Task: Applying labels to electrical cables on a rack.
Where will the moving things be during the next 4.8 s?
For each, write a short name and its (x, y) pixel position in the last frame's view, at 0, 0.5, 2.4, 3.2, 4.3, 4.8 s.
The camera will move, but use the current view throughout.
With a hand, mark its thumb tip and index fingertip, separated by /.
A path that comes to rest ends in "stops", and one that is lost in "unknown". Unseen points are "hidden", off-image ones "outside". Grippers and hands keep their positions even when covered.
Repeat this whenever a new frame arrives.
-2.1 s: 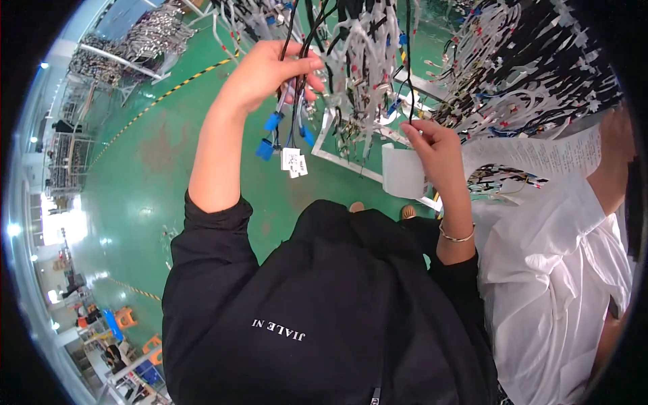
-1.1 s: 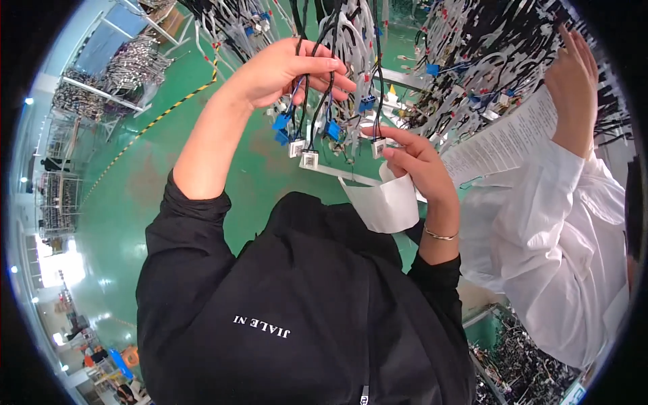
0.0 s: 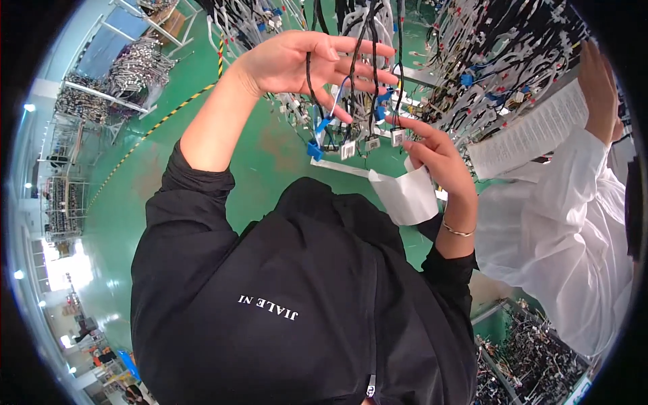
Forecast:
white QR label sheet: (405, 195) (402, 200) (361, 191) (384, 124) (393, 38) (390, 31)
bunch of black cables with blue connectors: (346, 83) (347, 88) (307, 64) (222, 65) (256, 59) (233, 74)
left hand: (344, 43)/(390, 59) (348, 50)/(389, 53) (321, 48)/(327, 57) (222, 50)/(242, 57) (272, 41)/(287, 51) (249, 52)/(265, 59)
right hand: (405, 146)/(391, 122) (401, 149)/(390, 126) (372, 148)/(391, 116) (394, 82)/(394, 76) outside outside

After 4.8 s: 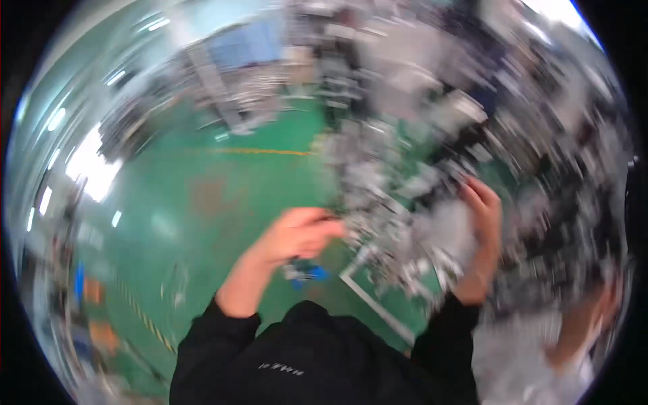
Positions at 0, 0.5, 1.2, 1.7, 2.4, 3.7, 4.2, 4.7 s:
white QR label sheet: (448, 231) (443, 235) (444, 243) (440, 242) (441, 239) (444, 243) (446, 248) (446, 255)
bunch of black cables with blue connectors: (316, 231) (308, 220) (305, 216) (295, 207) (371, 210) hidden hidden hidden
bunch of black cables with blue connectors: hidden hidden hidden hidden hidden (453, 191) (462, 200) (455, 194)
left hand: (334, 223)/(342, 232) (318, 210)/(323, 223) (315, 210)/(319, 222) (302, 204)/(306, 216) (378, 215)/(375, 198) (436, 197)/(433, 182) (454, 219)/(443, 213) (447, 202)/(443, 196)
right hand: (467, 189)/(464, 180) (454, 196)/(457, 191) (451, 202)/(454, 190) (447, 209)/(470, 191) (450, 206)/(457, 187) (459, 189)/(462, 164) (452, 194)/(448, 180) (455, 205)/(451, 188)

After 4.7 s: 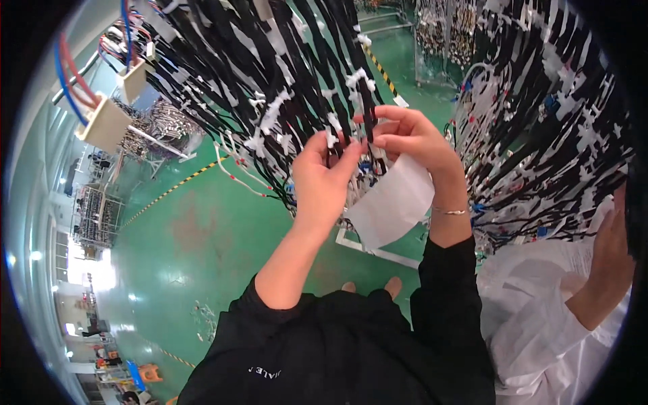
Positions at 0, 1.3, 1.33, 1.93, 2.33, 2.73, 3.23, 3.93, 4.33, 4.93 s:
white QR label sheet: (392, 202) (384, 244) (385, 248) (401, 291) (396, 294) (402, 136) (409, 150) (406, 132) (432, 268) (433, 270)
bunch of black cables with blue connectors: (369, 127) (398, 170) (399, 173) (404, 228) (330, 192) (309, 182) (303, 185) (315, 184) (323, 191) (345, 239)
left hand: (358, 143)/(352, 138) (336, 156)/(335, 156) (326, 154)/(325, 154) (321, 170)/(326, 166) (349, 184)/(349, 178) (319, 183)/(327, 184) (312, 184)/(326, 185) (329, 181)/(340, 192) (344, 187)/(341, 203) (371, 229)/(379, 228)
right hand: (373, 141)/(362, 122) (392, 185)/(395, 179) (388, 194)/(390, 188) (391, 247)/(398, 241) (386, 230)/(391, 203) (374, 105)/(357, 92) (383, 102)/(380, 106) (427, 74)/(434, 79) (427, 183)/(426, 199) (427, 211)/(414, 184)

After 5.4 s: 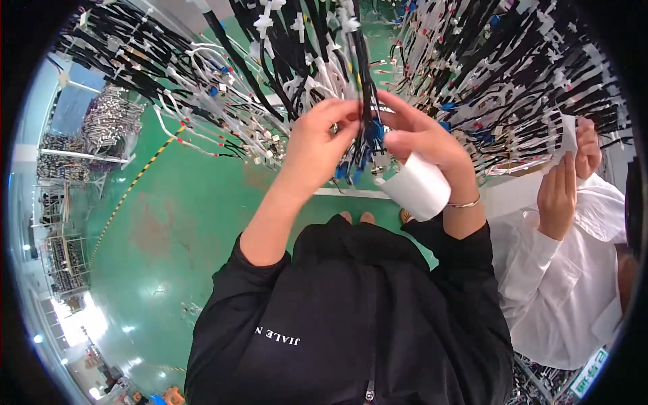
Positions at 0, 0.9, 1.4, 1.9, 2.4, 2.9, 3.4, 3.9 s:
white QR label sheet: (415, 188) (374, 201) (325, 201) (326, 193) (321, 190) (353, 204) (376, 219) (405, 212)
bunch of black cables with blue connectors: (364, 113) (356, 126) (399, 124) (377, 138) (370, 109) (359, 85) stops
left hand: (356, 126)/(360, 105) (361, 190)/(346, 169) (311, 196)/(307, 176) (307, 190)/(325, 175) (317, 185)/(325, 169) (337, 196)/(334, 177) (352, 195)/(363, 174) (395, 205)/(397, 188)
right hand: (382, 139)/(366, 93) (347, 131)/(332, 117) (390, 126)/(386, 125) (397, 126)/(373, 116) (391, 106)/(386, 83) (394, 185)/(392, 165) (388, 206)/(385, 201) (421, 205)/(419, 198)

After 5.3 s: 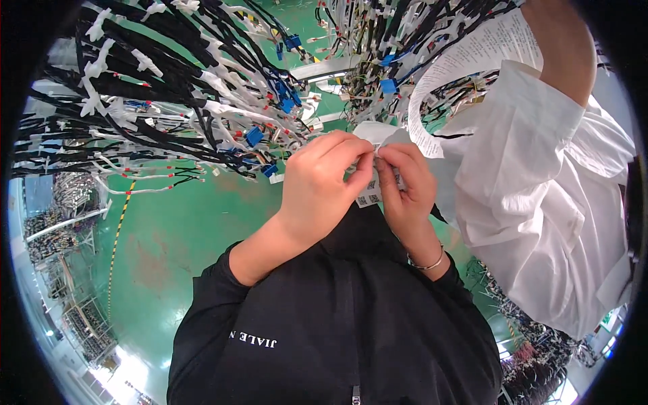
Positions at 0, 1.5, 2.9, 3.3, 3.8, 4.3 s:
white QR label sheet: (375, 172) (338, 137) (344, 247) stops
small QR code sticker: (376, 151) (348, 163) (330, 209) (329, 209) (329, 205) (331, 204)
left hand: (366, 159)/(366, 151) (344, 169)/(342, 160) (318, 217)/(318, 213) (317, 217)/(319, 213) (318, 215)/(318, 208) (319, 208)/(317, 200)
right hand: (380, 162)/(382, 151) (330, 114)/(342, 103) (345, 220)/(321, 199) (343, 215)/(320, 198) stops

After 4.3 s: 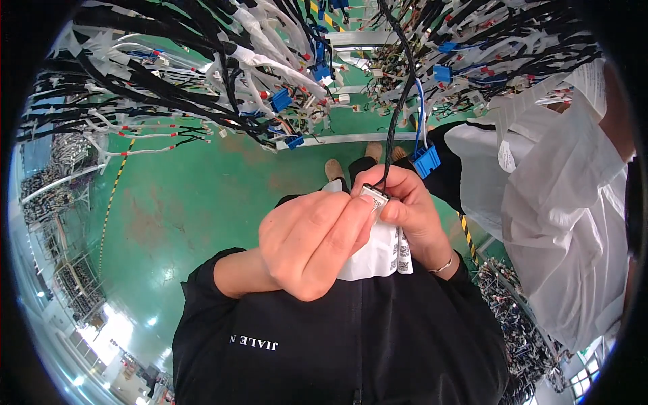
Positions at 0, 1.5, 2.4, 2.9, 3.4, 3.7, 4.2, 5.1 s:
white QR label sheet: (376, 249) (373, 241) (375, 242) (387, 240) (358, 206) (369, 191) (383, 173) (391, 152)
black cable with white and blue connectors: (393, 127) (385, 121) (386, 123) (393, 110) (267, 142) (271, 110) (284, 99) (284, 99)
small QR code sticker: (376, 199) (370, 190) (372, 193) (383, 182) (280, 168) hidden hidden hidden
left hand: (358, 201)/(362, 194) (350, 198)/(360, 192) (350, 202)/(362, 197) (364, 209)/(376, 184) (270, 176)/(275, 177) (239, 149)/(244, 140) (375, 172)/(376, 150) (369, 156)/(376, 146)
right hand: (386, 214)/(357, 182) (380, 205)/(350, 177) (381, 206)/(353, 183) (390, 194)/(369, 172) (392, 166)/(362, 156) (387, 175)/(382, 145) (397, 171)/(412, 150) (384, 164)/(406, 152)

